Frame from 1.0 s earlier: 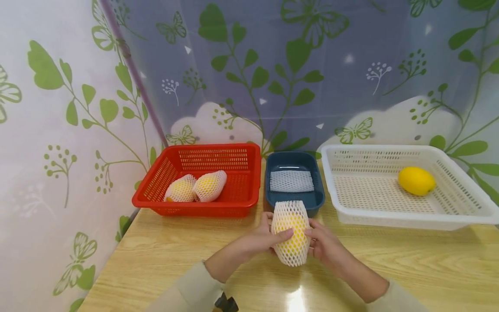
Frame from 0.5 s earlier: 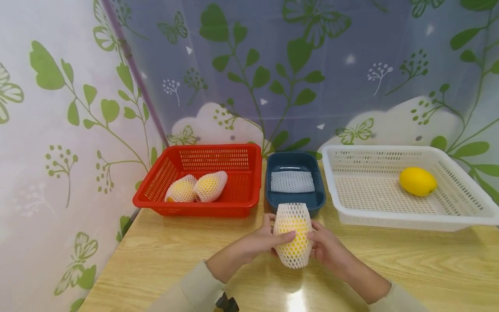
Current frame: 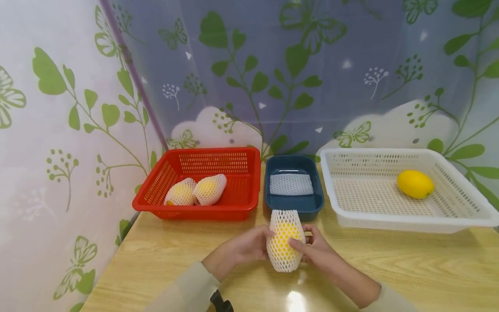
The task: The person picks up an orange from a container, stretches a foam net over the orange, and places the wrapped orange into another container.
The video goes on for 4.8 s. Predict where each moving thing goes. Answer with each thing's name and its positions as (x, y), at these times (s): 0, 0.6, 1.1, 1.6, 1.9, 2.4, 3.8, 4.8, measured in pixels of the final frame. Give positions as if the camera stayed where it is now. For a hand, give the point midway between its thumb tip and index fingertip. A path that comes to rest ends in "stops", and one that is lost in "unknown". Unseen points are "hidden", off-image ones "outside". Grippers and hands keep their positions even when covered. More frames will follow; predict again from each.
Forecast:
orange wrapped in white foam net: (285, 241) (286, 240) (252, 202) (199, 158) (187, 148) (188, 148) (209, 170) (203, 173)
left hand: (280, 228) (282, 226) (247, 189) (197, 151) (192, 141) (193, 145) (213, 169) (229, 157)
right hand: (290, 229) (291, 226) (287, 202) (248, 193) (244, 194) (244, 195) unknown

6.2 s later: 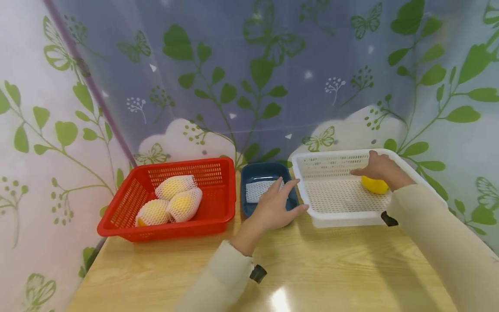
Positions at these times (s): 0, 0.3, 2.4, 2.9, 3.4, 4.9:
orange: (375, 182) (375, 181) (369, 180) (365, 169) (361, 157) (303, 204)
left hand: (300, 191) (311, 192) (314, 202) (314, 204) (314, 204) (291, 190)
right hand: (356, 163) (369, 168) (360, 180) unknown

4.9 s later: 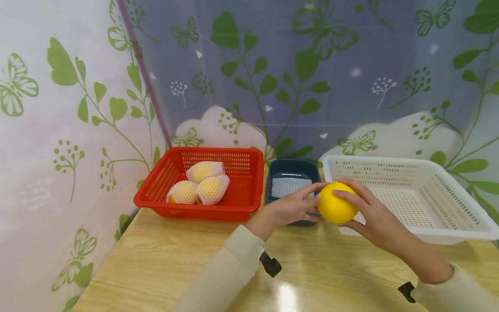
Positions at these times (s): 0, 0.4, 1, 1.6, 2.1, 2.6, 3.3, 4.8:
orange: (338, 203) (324, 202) (313, 205) (299, 234) (294, 257) stops
left hand: (323, 188) (316, 193) (310, 201) (292, 223) (288, 248) stops
right hand: (334, 205) (328, 197) (316, 197) (300, 226) (294, 250) (294, 253) (292, 253) (295, 188)

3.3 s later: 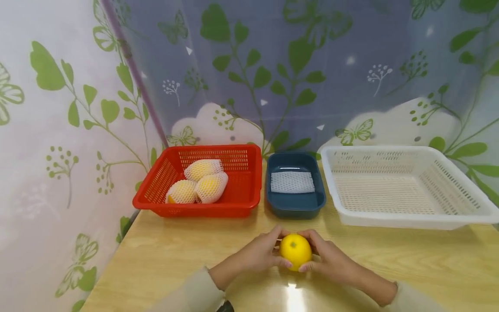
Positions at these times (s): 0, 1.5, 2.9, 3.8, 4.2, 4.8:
white foam net sleeve: (292, 182) (292, 182) (283, 185) (283, 178) (287, 173) (282, 175)
left hand: (289, 246) (289, 245) (288, 247) (291, 245) (290, 243) (282, 221)
right hand: (294, 247) (295, 182) (296, 182) (296, 176) (301, 173) (295, 181)

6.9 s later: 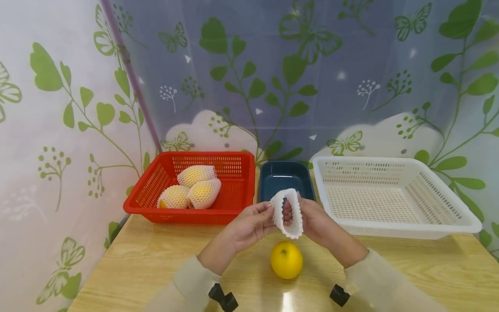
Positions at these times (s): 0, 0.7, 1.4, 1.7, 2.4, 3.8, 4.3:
orange: (286, 260) (286, 260) (286, 260) (286, 260) (287, 258) (286, 237) (288, 228)
white foam net sleeve: (287, 213) (283, 209) (289, 245) (288, 251) (288, 254) (290, 227) (291, 219)
left hand: (276, 204) (268, 206) (268, 233) (267, 240) (268, 243) (276, 219) (276, 212)
right hand: (287, 199) (300, 209) (305, 238) (302, 245) (301, 246) (294, 219) (293, 215)

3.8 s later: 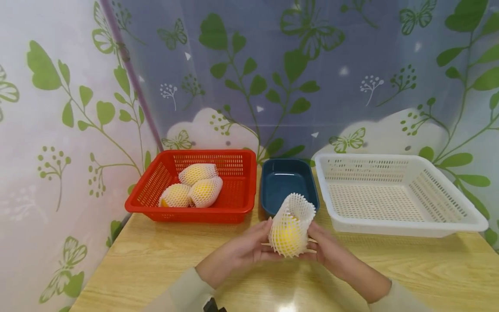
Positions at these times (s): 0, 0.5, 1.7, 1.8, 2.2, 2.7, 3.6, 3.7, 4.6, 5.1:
orange: (288, 236) (290, 228) (294, 230) (295, 231) (299, 226) (298, 226) (291, 226) (292, 226) (293, 221) (287, 225)
white foam net sleeve: (292, 226) (293, 218) (295, 229) (295, 230) (301, 223) (300, 222) (291, 226) (292, 227) (294, 224) (288, 225)
right hand: (296, 218) (295, 214) (303, 216) (303, 216) (306, 208) (306, 209) (301, 213) (302, 212) (304, 210) (297, 217)

